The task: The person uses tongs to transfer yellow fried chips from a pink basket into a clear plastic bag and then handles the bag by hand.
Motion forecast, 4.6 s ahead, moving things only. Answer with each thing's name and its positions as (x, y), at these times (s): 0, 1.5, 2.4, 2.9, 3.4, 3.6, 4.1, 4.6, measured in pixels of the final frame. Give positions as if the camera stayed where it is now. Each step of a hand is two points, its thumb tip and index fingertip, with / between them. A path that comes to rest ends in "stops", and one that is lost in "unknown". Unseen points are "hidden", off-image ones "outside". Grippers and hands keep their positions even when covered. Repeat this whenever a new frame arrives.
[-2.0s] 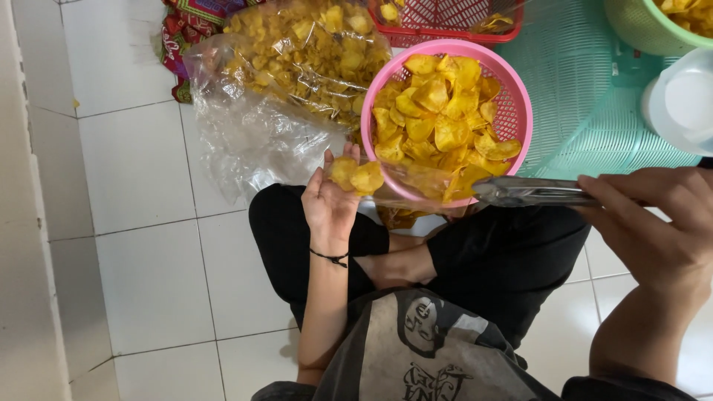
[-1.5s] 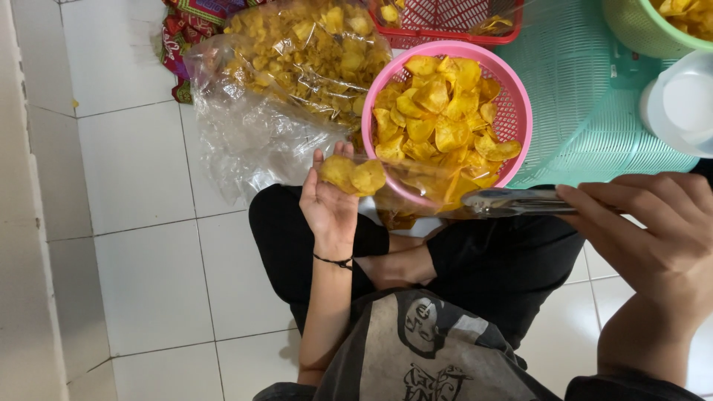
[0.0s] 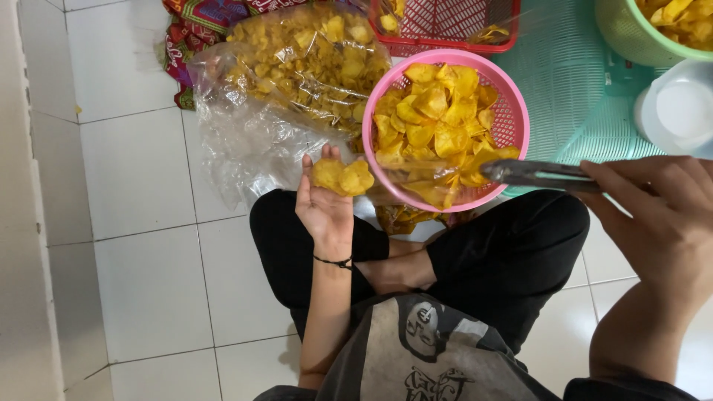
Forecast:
metal tongs: (551, 175) (536, 151) (549, 187) (530, 181) (538, 178) (521, 185) (504, 180) (505, 184)
small clear bag of chips: (373, 180) (352, 182) (372, 182) (382, 183) (374, 182) (380, 183) (410, 186) (413, 186)
left hand: (307, 174)/(305, 159) (298, 180)/(297, 165) (309, 176)/(307, 160) (317, 174)/(318, 157) (309, 178)/(305, 166) (316, 179)/(313, 166) (345, 174)/(348, 158) (347, 173)/(351, 157)
right hand: (585, 185)/(591, 162) (547, 161)/(553, 141) (582, 193)/(583, 176) (554, 183)/(558, 171) (575, 170)/(575, 179) (550, 182)/(554, 179) (526, 185)/(537, 166) (530, 181)/(541, 176)

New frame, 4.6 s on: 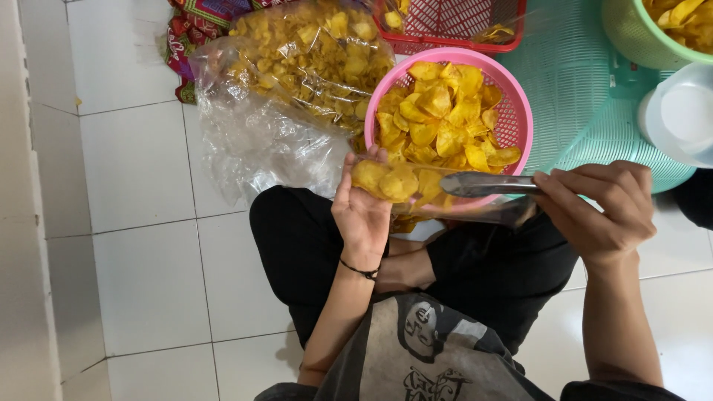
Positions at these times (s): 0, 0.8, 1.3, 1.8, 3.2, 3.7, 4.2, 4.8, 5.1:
metal tongs: (507, 185) (516, 187) (580, 171) (540, 171) (575, 192) (563, 197) (526, 180) (513, 184) (506, 182)
small clear bag of chips: (414, 186) (411, 184) (408, 193) (398, 193) (382, 177) (381, 179) (398, 178) (414, 182) (413, 180)
left hand: (348, 172)/(352, 156) (352, 171)/(354, 155) (349, 182)/(359, 169) (334, 178)/(340, 164) (319, 168)/(311, 151) (319, 168)/(311, 148) (331, 166)/(323, 147) (347, 171)/(341, 149) (354, 168)/(349, 142)
right hand: (531, 182)/(543, 177) (540, 194)/(548, 177) (598, 191)/(618, 165) (552, 185)/(557, 159) (615, 201)/(617, 185) (597, 193)/(601, 197) (552, 182)/(559, 170) (543, 183)/(547, 175) (535, 176)/(540, 177)

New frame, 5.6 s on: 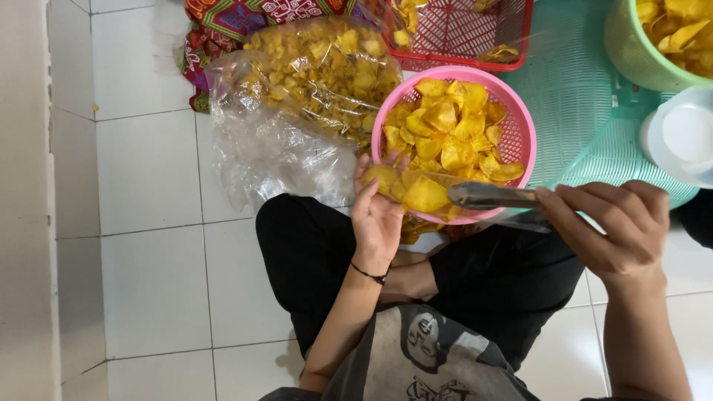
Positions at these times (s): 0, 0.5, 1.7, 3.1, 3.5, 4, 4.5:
metal tongs: (515, 197) (619, 201) (602, 155) (583, 147) (569, 153) (587, 165) (608, 137)
small clear bag of chips: (423, 192) (412, 176) (459, 168) (462, 161) (460, 163) (468, 169) (396, 172)
left hand: (378, 183)/(367, 154) (352, 179)/(353, 155) (408, 183)/(411, 156) (438, 204)/(432, 173) (445, 208)/(450, 175) (457, 221)/(448, 172) (407, 206)/(395, 183)
right hand: (544, 199)/(548, 189) (604, 215)/(659, 191) (513, 139)/(546, 142) (485, 154)/(512, 146) (483, 162)/(505, 156) (490, 163)/(518, 159) (584, 189)/(592, 143)

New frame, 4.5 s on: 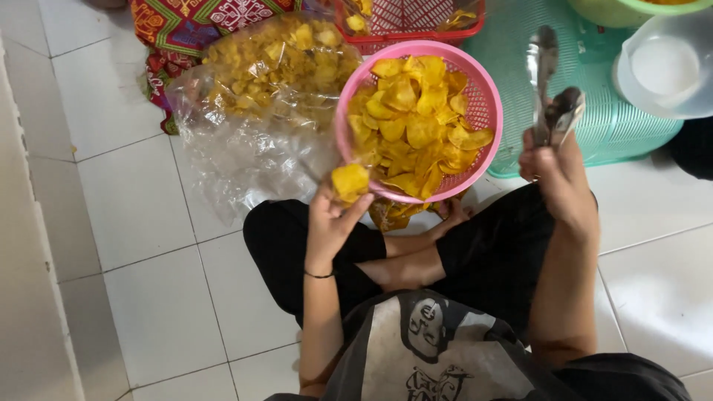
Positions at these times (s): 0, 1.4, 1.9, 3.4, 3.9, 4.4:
metal tongs: (551, 100) (495, 119) (494, 117) (489, 127) (518, 114) (523, 137)
small clear bag of chips: (352, 169) (366, 188) (363, 189) (360, 186) (371, 183) (403, 172)
left hand: (369, 201)/(353, 180) (381, 224)/(367, 196) (379, 224)/(364, 194) (379, 221)/(359, 190) (381, 217)/(364, 189) (386, 208)/(374, 176)
right hand: (537, 156)/(538, 108) (526, 105)/(525, 114) (528, 102)/(526, 107) (501, 135)/(510, 123) (519, 123)/(534, 101) (556, 151)/(557, 115)

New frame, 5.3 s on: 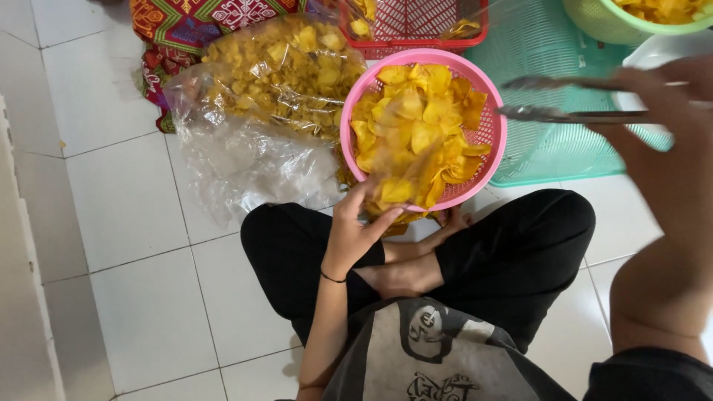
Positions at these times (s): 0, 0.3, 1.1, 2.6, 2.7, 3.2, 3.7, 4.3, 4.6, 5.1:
metal tongs: (585, 100) (503, 143) (498, 138) (552, 149) (546, 149) (496, 160) (653, 69) (512, 166) (472, 188) (488, 194)
small clear bag of chips: (396, 173) (389, 172) (389, 174) (412, 177) (414, 177) (422, 185) (376, 164) (397, 168) (376, 166) (409, 205)
left hand: (400, 211)/(383, 179) (392, 212)/(376, 181) (393, 214)/(380, 186) (393, 216)/(382, 183) (391, 215)/(383, 182) (399, 217)/(396, 184) (396, 216)/(383, 179) (398, 201)/(384, 173) (396, 201)/(374, 171) (407, 218)/(404, 205)
right hand: (603, 119)/(616, 77) (527, 136)/(521, 121) (514, 131)/(517, 118) (578, 152)/(593, 127) (577, 152)/(588, 127) (521, 154)/(530, 134) (656, 138)/(629, 130) (476, 193)/(480, 171) (425, 210)/(443, 185) (445, 210)/(457, 195)

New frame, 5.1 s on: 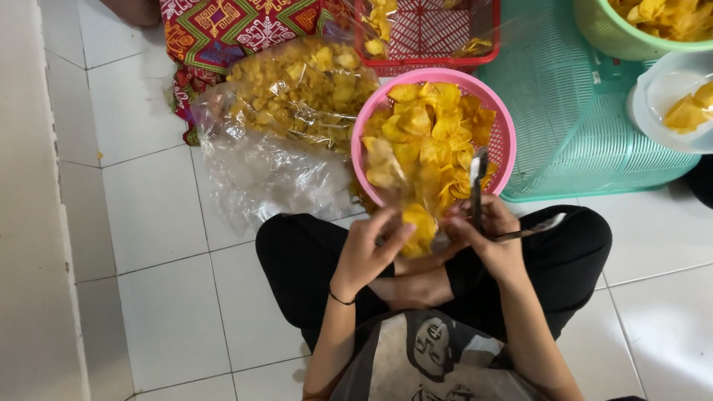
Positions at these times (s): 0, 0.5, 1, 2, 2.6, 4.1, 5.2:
metal tongs: (496, 206) (563, 228) (640, 79) (535, 72) (557, 105) (544, 189) (391, 275)
small clear bag of chips: (412, 217) (514, 230) (570, 105) (470, 44) (456, 54) stops
small empty clear bag: hidden hidden hidden hidden hidden (287, 201) (359, 238)
left hand: (411, 229)/(409, 216) (469, 265)/(469, 234) (433, 264)/(433, 239) (397, 261)/(395, 242) (328, 206)/(326, 210) (287, 211)/(282, 207) (347, 225)/(347, 220)
right hand: (452, 221)/(465, 207) (521, 233)/(540, 210) (583, 104)/(604, 92) (487, 72)/(499, 71) (502, 119)/(520, 134) (514, 189)/(521, 184) (376, 262)/(371, 250)

